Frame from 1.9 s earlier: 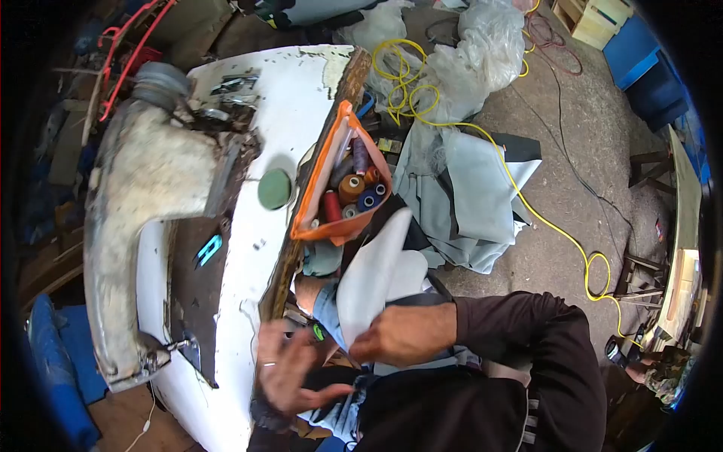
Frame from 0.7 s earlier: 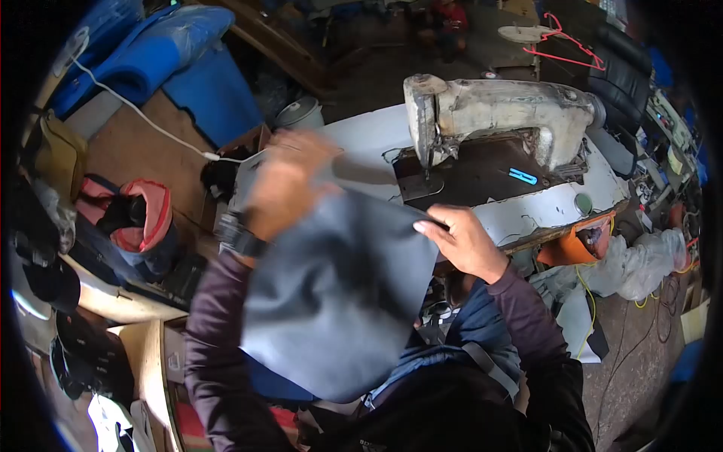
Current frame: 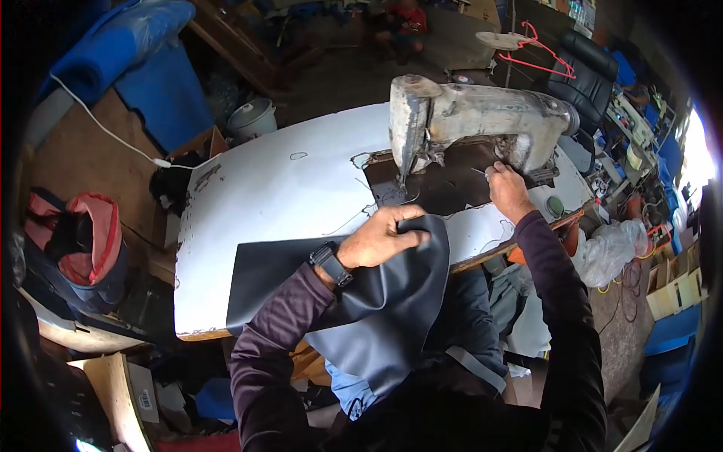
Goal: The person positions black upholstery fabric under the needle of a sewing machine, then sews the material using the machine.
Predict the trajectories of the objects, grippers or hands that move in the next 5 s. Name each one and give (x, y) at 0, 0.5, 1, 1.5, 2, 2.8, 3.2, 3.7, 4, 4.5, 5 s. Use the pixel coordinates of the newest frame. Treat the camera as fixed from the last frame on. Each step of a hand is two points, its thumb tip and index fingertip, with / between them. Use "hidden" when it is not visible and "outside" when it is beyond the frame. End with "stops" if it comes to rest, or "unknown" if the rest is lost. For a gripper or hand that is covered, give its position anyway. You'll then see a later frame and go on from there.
black vinyl upholstery panel: (356, 301) (356, 302) (356, 301) (355, 301) (356, 302) (355, 307) (354, 303) (358, 328) (393, 347) (393, 358) (400, 359)
blue thread snips: (493, 174) (469, 250) (455, 251) (454, 251) (451, 252) (481, 239) (485, 251) (479, 322) (492, 318) (452, 321) (449, 324)
left hand: (428, 241)/(431, 232) (439, 243)/(437, 239) (440, 243)/(442, 238) (439, 245)/(443, 238) (439, 254)/(444, 245) (441, 269)/(441, 260) (301, 258)/(282, 231) (238, 272)/(233, 282) (420, 309)/(411, 296) (436, 329)/(436, 321) (438, 332)/(439, 326)
right hand: (492, 177)/(489, 171) (460, 252)/(458, 262) (447, 254)/(455, 267) (447, 253)/(454, 267) (445, 256)/(456, 271) (467, 257)/(466, 257) (465, 251)/(473, 254) (467, 330)/(476, 329) (487, 324)/(486, 328) (444, 331)/(450, 336) (443, 333)/(444, 340)

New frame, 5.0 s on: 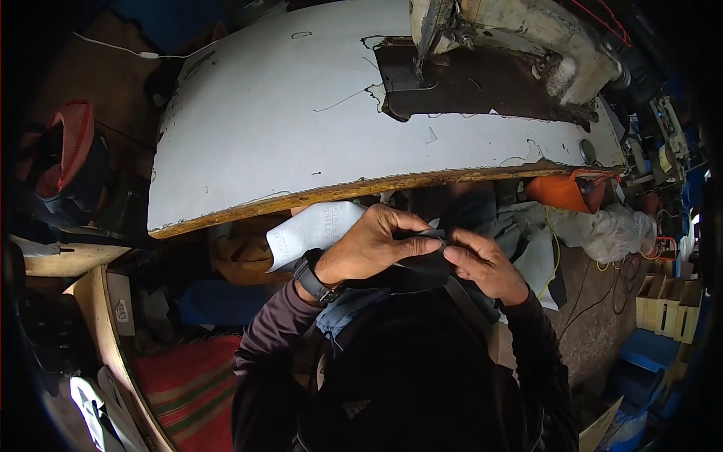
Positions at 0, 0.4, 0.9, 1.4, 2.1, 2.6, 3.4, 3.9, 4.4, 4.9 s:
black vinyl upholstery panel: (384, 273) (380, 279) (334, 238) (386, 240) (381, 252) (385, 278) (379, 285) (379, 287) (375, 294) (365, 297)
blue thread snips: (450, 242) (446, 245) (486, 239) (530, 232) (472, 285) (464, 246) (452, 248) (451, 247) (454, 254) (539, 160)
left hand: (436, 248)/(439, 241) (437, 261)/(441, 251) (439, 266)/(440, 258) (305, 280)/(292, 263) (362, 179)/(361, 166) (438, 241)/(440, 228) (433, 251)/(437, 236) (438, 255)/(441, 243) (432, 262)/(441, 253) (440, 274)/(441, 263)
right hand: (441, 251)/(441, 260) (441, 259)/(437, 262) (468, 239)/(472, 254) (487, 238)/(500, 237) (455, 293)/(455, 280) (453, 255)/(449, 262) (441, 256)/(437, 267) (442, 259)/(441, 268) (443, 268)/(437, 257) (523, 162)/(530, 160)

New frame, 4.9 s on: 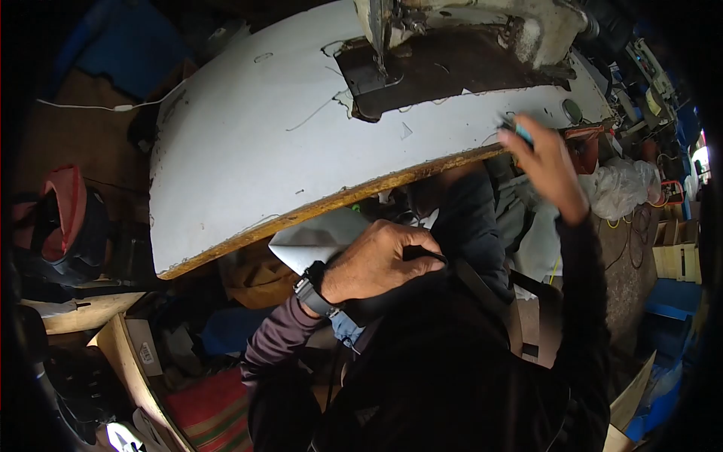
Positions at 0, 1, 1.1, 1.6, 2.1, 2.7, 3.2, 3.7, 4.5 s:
black vinyl upholstery panel: (367, 303) (297, 297) (261, 312) (255, 153) (281, 169) (285, 142) (261, 154) (259, 149) (270, 150)
blue thread snips: (519, 131) (523, 90) stops
left hand: (438, 268)/(437, 257) (239, 297)/(230, 284) (168, 308)/(159, 293) (253, 62)/(253, 23) (188, 164)/(184, 145) (324, 306)/(328, 307) (304, 293)/(307, 296) (307, 301)/(311, 304) (331, 324)/(330, 315)
right hand: (503, 137)/(511, 133) (350, 409)/(330, 399) (348, 420)/(314, 401) (360, 186)/(350, 192) (321, 172)/(317, 157) (310, 148)/(320, 130) (300, 153)/(309, 132) (311, 149)/(323, 129) (358, 127)/(353, 107)

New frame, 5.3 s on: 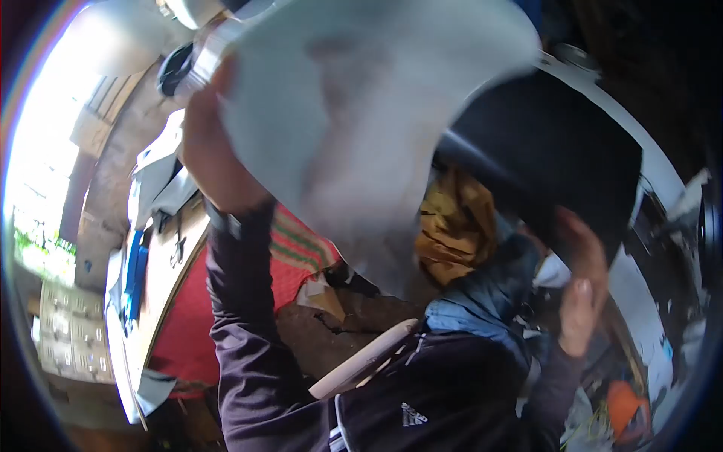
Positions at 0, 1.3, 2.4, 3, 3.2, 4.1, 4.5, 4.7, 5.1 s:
black vinyl upholstery panel: (548, 158) (510, 121) stops
pale grey curved fabric panel: (356, 124) (494, 301) (478, 216) (577, 223) (567, 234) (556, 239) (565, 235) (578, 229) (578, 227)
left hand: (246, 112)/(278, 87) (474, 269)/(470, 275) (409, 86)/(388, 101) (624, 153)/(611, 142) (616, 177)/(610, 165) (617, 176)/(613, 165) (617, 173)/(614, 165) (634, 172)/(630, 163) (633, 178)/(627, 168)
right hand: (582, 278)/(569, 218) (527, 314)/(543, 310) (546, 293)/(552, 306) (562, 306)/(551, 299) (536, 332)/(528, 325) (617, 398)/(624, 392) (525, 313)/(522, 305) (523, 325)/(510, 323) (539, 309)/(511, 314)

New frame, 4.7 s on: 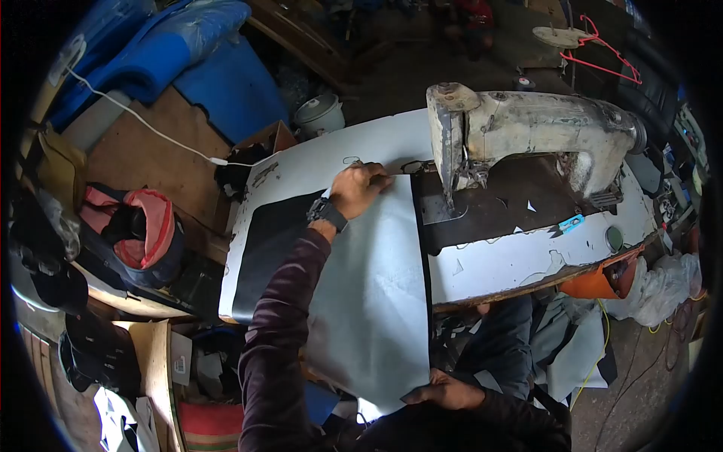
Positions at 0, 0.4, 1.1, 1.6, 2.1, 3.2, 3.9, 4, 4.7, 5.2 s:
black vinyl upholstery panel: (282, 237) (282, 237) (282, 237) (285, 242) (315, 268) (318, 261) (318, 259) stops
pale grey curved fabric panel: (373, 294) (380, 285) (382, 283) (382, 283) (417, 317) (426, 302) (426, 292) stops
left hand: (386, 181)/(380, 177) (395, 180)/(386, 177) (393, 179)/(390, 175) (398, 201)/(408, 189) (445, 234)/(451, 217) (444, 222)/(444, 204) (444, 221)/(446, 212) stops
right hand: (403, 393)/(397, 397) (410, 366)/(401, 382) (412, 364)/(410, 378) (418, 340)/(418, 344) (459, 390)/(450, 387) (467, 365)/(457, 364) (480, 340)/(481, 344) (496, 315)/(495, 317) (479, 230)/(486, 222) (466, 209)/(470, 205)

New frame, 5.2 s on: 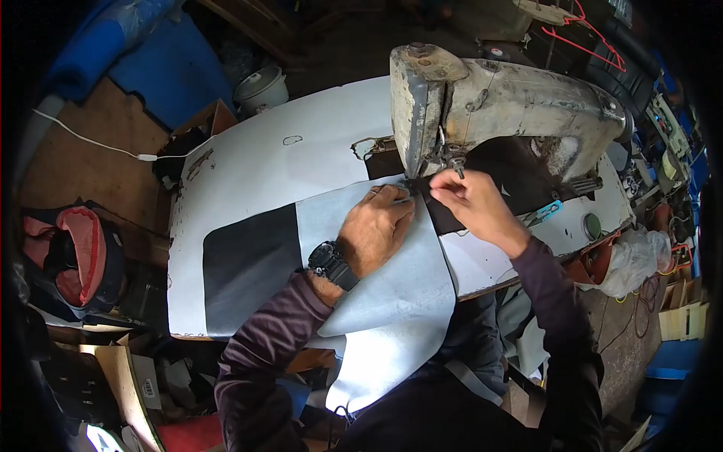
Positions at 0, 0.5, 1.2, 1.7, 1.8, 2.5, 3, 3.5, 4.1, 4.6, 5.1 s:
black vinyl upholstery panel: (260, 260) (260, 260) (260, 260) (260, 260) (260, 260) (260, 260) (280, 288) (281, 316) (277, 299) (273, 301) (271, 298)
pale grey curved fabric panel: (390, 294) (390, 294) (390, 294) (390, 294) (390, 294) (390, 294) (390, 294) (391, 318) (401, 314) (393, 308) (391, 305)
left hand: (406, 215)/(410, 204) (406, 216)/(409, 204) (414, 220)/(419, 206) (408, 224)/(414, 215) (408, 224)/(414, 214) (407, 221)/(413, 215) (289, 198)/(281, 185) (297, 248)/(292, 227) (451, 353)/(454, 349) (450, 354)/(455, 348) (428, 358)/(445, 346)
right hand: (433, 197)/(437, 192) (431, 194)/(434, 198) (438, 249)/(442, 248) (621, 87)/(625, 91) (611, 86)/(611, 91) (623, 113)/(621, 109) (483, 340)/(478, 333) (433, 389)/(420, 384) (452, 388)/(447, 388) (472, 304)/(456, 285) (461, 305)/(450, 288)

